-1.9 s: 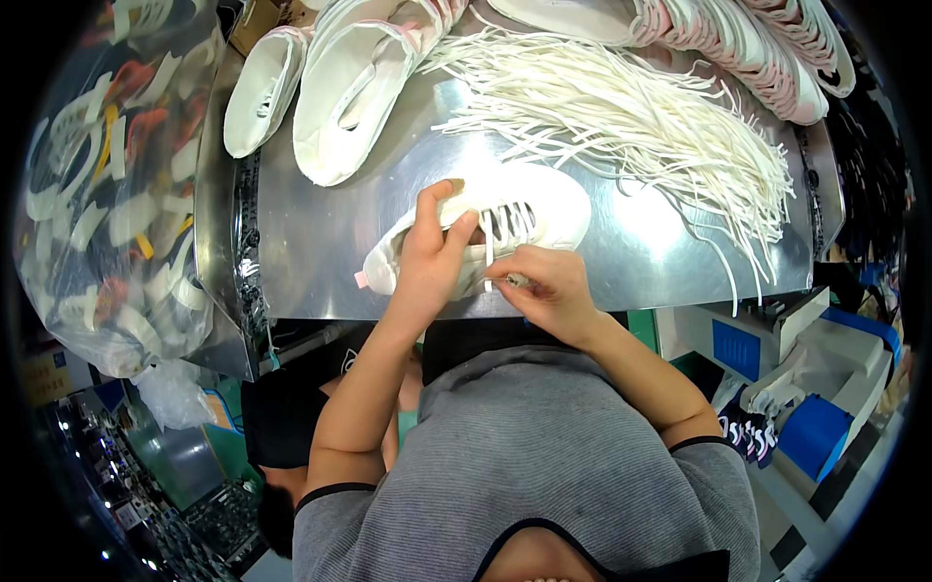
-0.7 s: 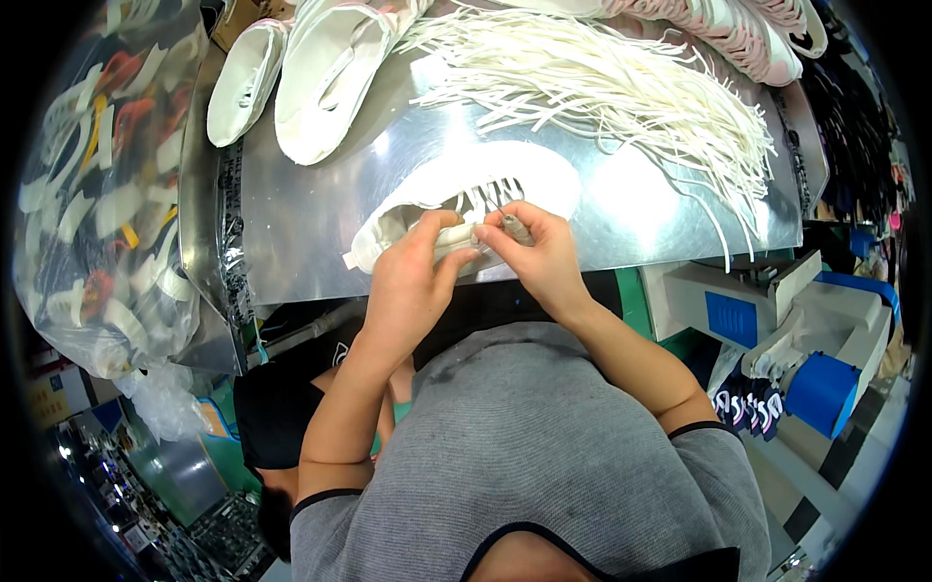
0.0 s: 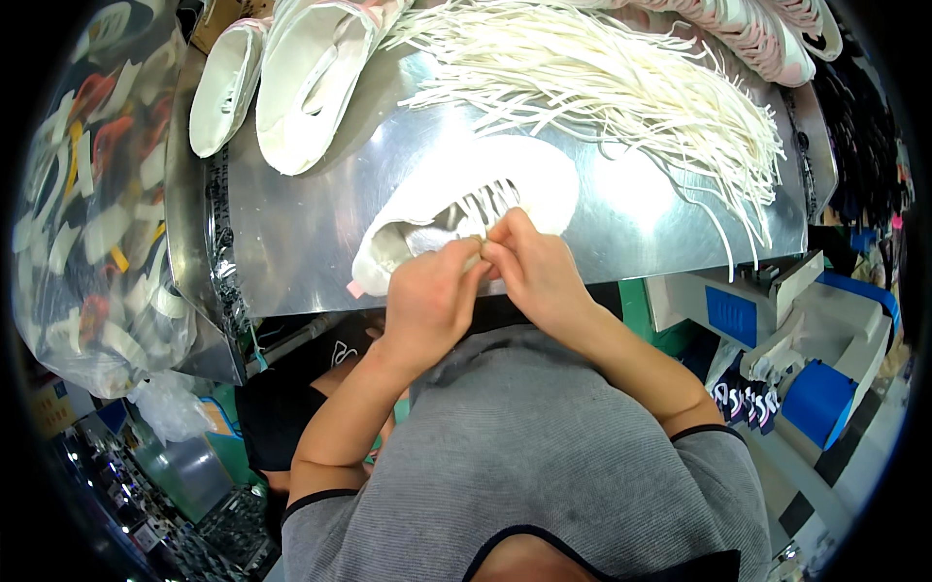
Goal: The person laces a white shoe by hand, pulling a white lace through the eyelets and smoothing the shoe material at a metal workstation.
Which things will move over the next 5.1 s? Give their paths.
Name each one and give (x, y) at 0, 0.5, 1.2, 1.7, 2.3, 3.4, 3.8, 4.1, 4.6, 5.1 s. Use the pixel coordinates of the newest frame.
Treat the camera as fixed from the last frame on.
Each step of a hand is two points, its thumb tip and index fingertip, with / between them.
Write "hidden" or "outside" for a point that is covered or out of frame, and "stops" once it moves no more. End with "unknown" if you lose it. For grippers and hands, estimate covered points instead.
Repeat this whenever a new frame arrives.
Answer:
white laced shoe upper: (466, 211) (470, 248) (460, 259) (447, 252) (179, 137) (173, 122) stops
white shoe upper with pink heel tab: (312, 87) (312, 87) (312, 87) (312, 87) (312, 87) (270, 269) (360, 226) (330, 249) (370, 255) (424, 205)
white shoelace: hidden hidden hidden hidden hidden (412, 38) (429, 30) (380, 5) (428, 130) (471, 247)
small lacing awl: (522, 220) (536, 196) (533, 211) (560, 198) (504, 190) hidden hidden outside hidden hidden
left hand: (477, 266)/(466, 246) (443, 263)/(465, 259) (427, 270)/(460, 256) (403, 331)/(369, 308) (226, 74)/(212, 78) (344, 280)/(332, 259) (493, 224)/(490, 191) (387, 242)/(365, 209) (474, 318)/(469, 266) (421, 166)/(423, 191)
right hand: (487, 249)/(498, 246) (520, 195)/(522, 187) (518, 225)/(520, 213) (537, 198)/(537, 195) (486, 195)/(485, 189) (425, 37)/(422, 34) (439, 36)/(438, 24) (385, 15)/(396, 9) (721, 86)/(698, 50) (467, 167)/(471, 165)

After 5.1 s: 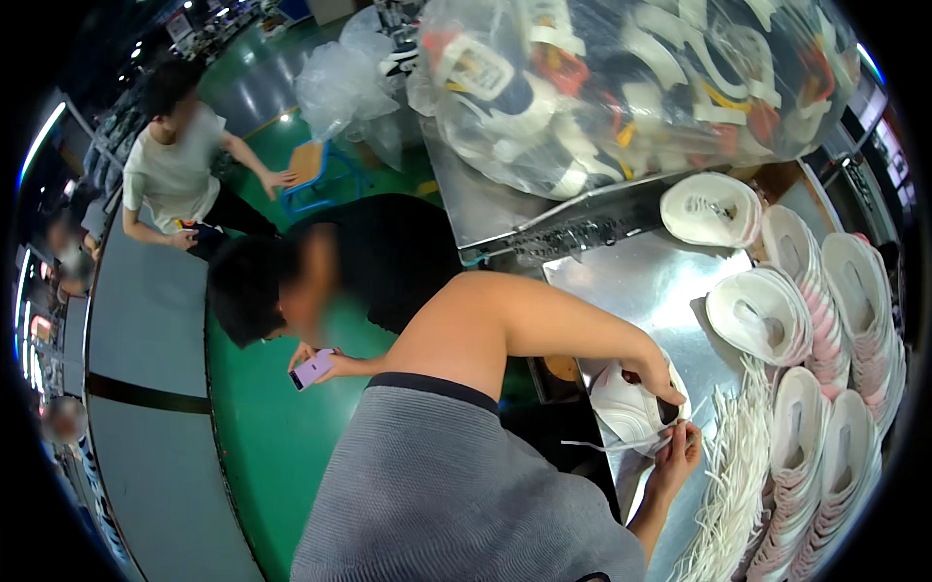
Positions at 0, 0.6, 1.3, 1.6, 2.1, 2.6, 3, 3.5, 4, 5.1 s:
white shoe upper with pink heel tab: (638, 400) (654, 393) (641, 403) (640, 409) (615, 379) (569, 347) (628, 472) (630, 441) (646, 469) (605, 471)
white shoelace: (629, 444) (655, 441) (651, 451) (644, 453) (670, 471) (639, 496) (620, 509) (623, 492) (589, 521) (615, 511)
small lacing awl: hidden (674, 450) (662, 461) (662, 452) hidden hidden hidden hidden (544, 578) (590, 542)
left hand: (678, 399)/(645, 395) (667, 406)/(662, 414) (656, 422)/(653, 416) (654, 435)/(656, 424) (621, 398)/(606, 403) (535, 376)/(533, 372) (599, 496)/(615, 490) (598, 471)/(614, 470) (617, 488)/(634, 483) (611, 503)/(603, 492)
right hand: (681, 423)/(680, 423) (669, 434)/(664, 429) (664, 458)/(666, 453) (661, 456)/(663, 451) (675, 473)/(685, 465) (623, 409)/(636, 399) (676, 512)/(682, 508) (620, 496)/(614, 497) (536, 576)/(539, 570) (640, 519)/(644, 517)

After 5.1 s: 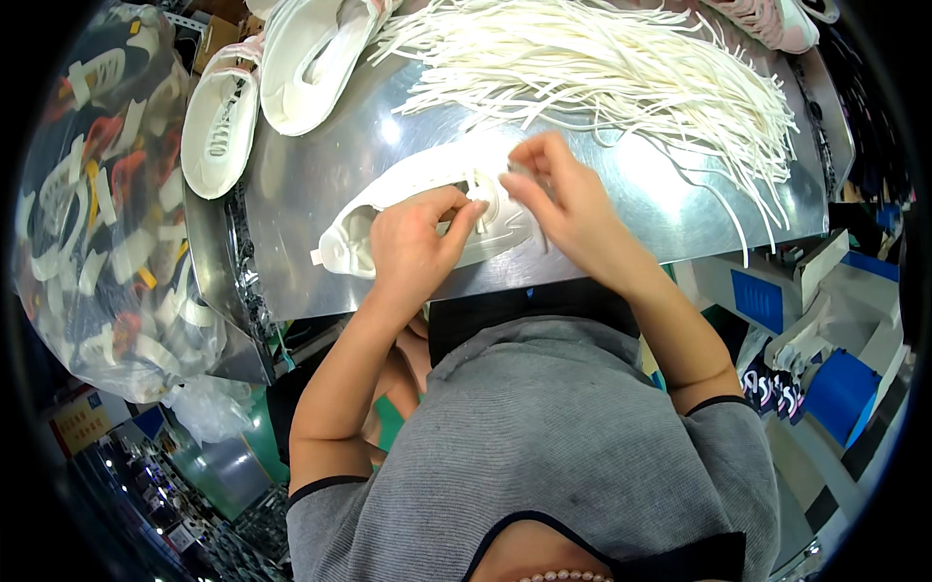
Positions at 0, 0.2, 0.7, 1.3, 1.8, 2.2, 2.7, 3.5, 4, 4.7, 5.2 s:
white shoe upper with pink heel tab: (434, 208) (438, 207) (448, 207) (427, 183) (433, 202) (429, 199) (453, 191) (443, 199) (467, 200) (456, 212) (455, 213)
white shoelace: (491, 207) (494, 221) (499, 197) (513, 242) (505, 248) (500, 253) (349, 215) (506, 213) (512, 225) (507, 237) (485, 212)
small lacing awl: (537, 251) (529, 235) (549, 196) (572, 150) (563, 167) (562, 165) (588, 163) (564, 149) (516, 307) (553, 240) (498, 200)
left hand: (482, 207)/(466, 214) (479, 203)/(464, 210) (486, 239)/(491, 216) (451, 243)/(438, 214) (448, 218)/(444, 209) (427, 213)/(424, 206) (267, 254)/(266, 254) (420, 228)/(417, 208) (439, 186)/(462, 216) (423, 219)/(449, 247) (433, 224)/(451, 229)
right hand: (506, 175)/(519, 162) (513, 236)/(523, 229) (507, 229)/(519, 218) (528, 174)/(549, 129) (516, 181)/(540, 137) (518, 173)/(538, 139) (557, 166)/(569, 146) (537, 162)/(533, 166) (491, 315)/(486, 302) (527, 241)/(528, 226) (487, 213)/(499, 194)

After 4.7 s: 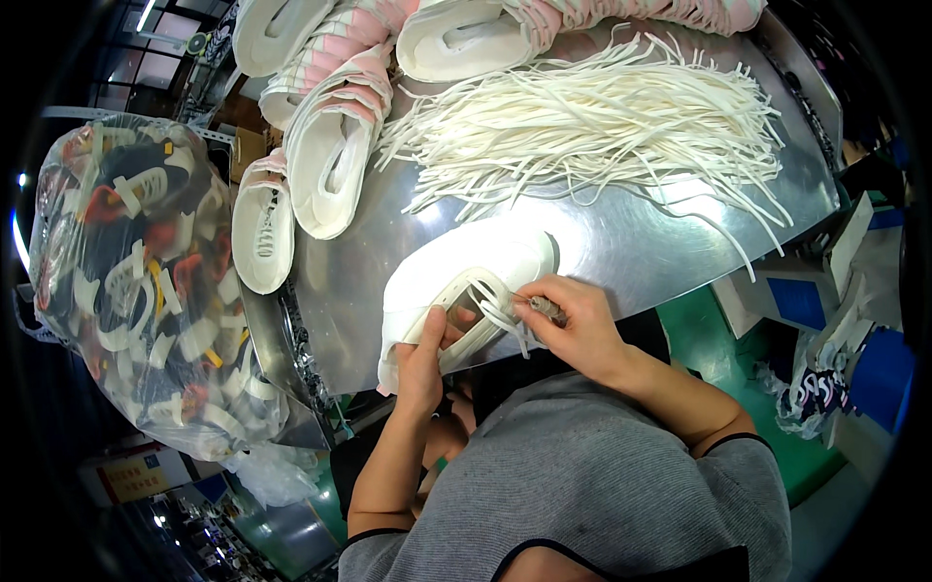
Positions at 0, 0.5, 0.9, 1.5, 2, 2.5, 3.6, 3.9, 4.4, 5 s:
white shoe upper with pink heel tab: (463, 295) (462, 296) (454, 284) (333, 308) (352, 298) (345, 307) (351, 309) (358, 314) (373, 310) (426, 304)
white shoelace: (502, 311) (483, 293) (482, 318) (766, 152) (401, 193) (538, 279) (485, 286) (546, 268) (425, 311) (534, 272)
small lacing awl: (543, 307) (493, 281) (483, 256) (458, 193) (419, 100) (603, 275) (474, 242) (459, 263) (442, 153) (475, 269)
left hand: (434, 305)/(463, 325) (442, 309)/(463, 310) (421, 287)/(448, 298) (312, 308)/(338, 305) (328, 318)/(352, 307) (318, 322)/(346, 315) (330, 324)/(356, 317) (338, 326)/(366, 321) (351, 319)/(375, 313) (415, 285)/(451, 283)
right hand: (520, 312)/(520, 299) (485, 293)/(493, 275) (543, 277)/(534, 277) (772, 113)/(773, 118) (409, 141)/(408, 136) (583, 295)/(584, 280) (465, 260)/(471, 249) (456, 267)/(456, 257) (432, 198)/(425, 162) (448, 287)/(456, 275)

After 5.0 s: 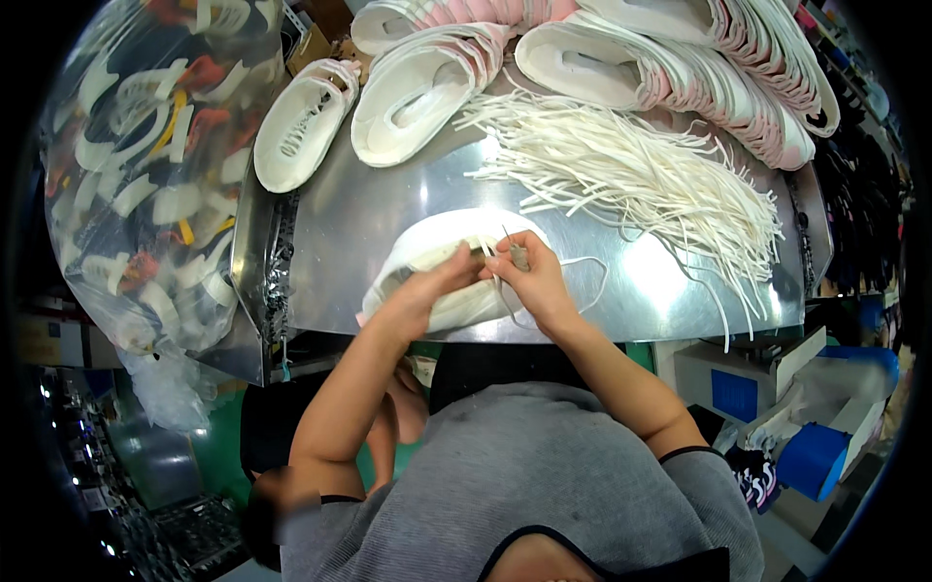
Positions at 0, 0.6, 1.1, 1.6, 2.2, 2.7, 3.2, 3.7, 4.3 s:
white shoe upper with pink heel tab: (454, 269) (461, 262) (471, 273) (456, 302) (447, 286) (445, 270) (422, 240) (347, 162) (438, 264)
white shoelace: (571, 276) (582, 257) (526, 298) (566, 260) (508, 316) (511, 306) (478, 248) (486, 243) (512, 275)
small lacing awl: (518, 255) (524, 275) (539, 284) (536, 259) (532, 233) (536, 219) (525, 262) (634, 392) (511, 236)
left hand: (461, 246)/(480, 260) (484, 263)/(496, 262) (492, 278)/(502, 280) (486, 311)/(496, 305) (463, 292)/(459, 271) (458, 276)/(452, 261) (449, 283)/(443, 270) (380, 222)/(371, 203) (467, 275)/(465, 260)
right hand: (488, 260)/(495, 253) (502, 279)/(515, 263) (531, 287)/(534, 281) (515, 301)/(522, 293) (500, 253)/(521, 226) (503, 232)/(521, 214) (498, 268)/(500, 262) (614, 397)/(611, 388) (486, 246)/(486, 238)

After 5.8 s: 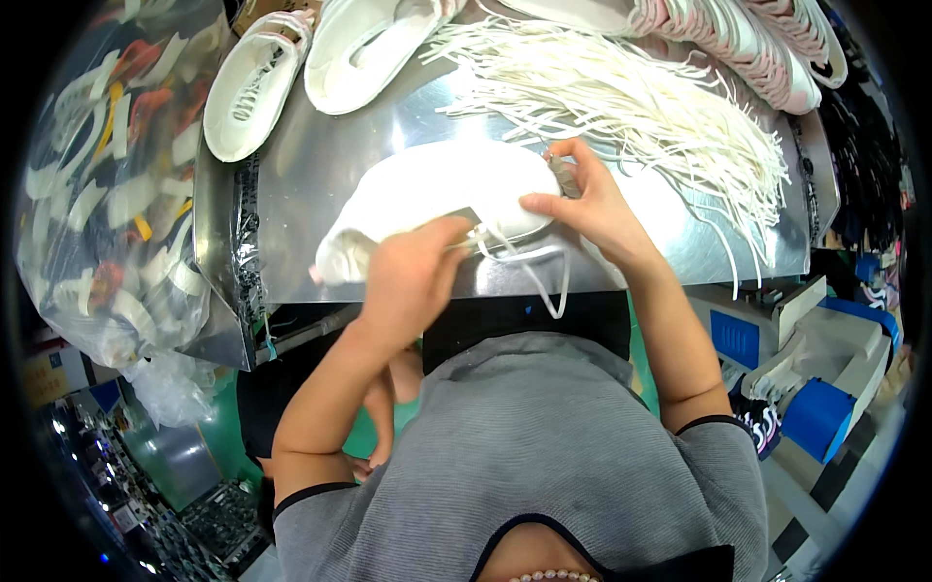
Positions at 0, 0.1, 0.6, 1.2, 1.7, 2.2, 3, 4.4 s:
white shoe upper with pink heel tab: (441, 204) (449, 203) (455, 223) (464, 199) (480, 195) (489, 198) (505, 182) (467, 154)
white shoelace: (527, 265) (519, 272) (503, 277) (423, 218) (490, 271) (516, 248) (503, 258) (514, 203)
small lacing awl: (564, 176) (579, 168) (577, 192) (598, 188) (596, 188) (603, 202) (550, 258) (582, 240)
left hand: (456, 249)/(458, 233) (453, 241)/(464, 242) (463, 239)/(458, 228) (316, 212)/(311, 207) (403, 261)/(405, 255) (413, 238)/(412, 230) (473, 256)/(476, 243) (467, 209)/(437, 125)
right hand: (534, 197)/(549, 167) (530, 195)/(547, 158) (535, 204)/(551, 172) (564, 189)/(573, 168) (564, 193)/(585, 168) (574, 201)/(593, 181) (521, 265)/(517, 246) (555, 239)/(557, 228)

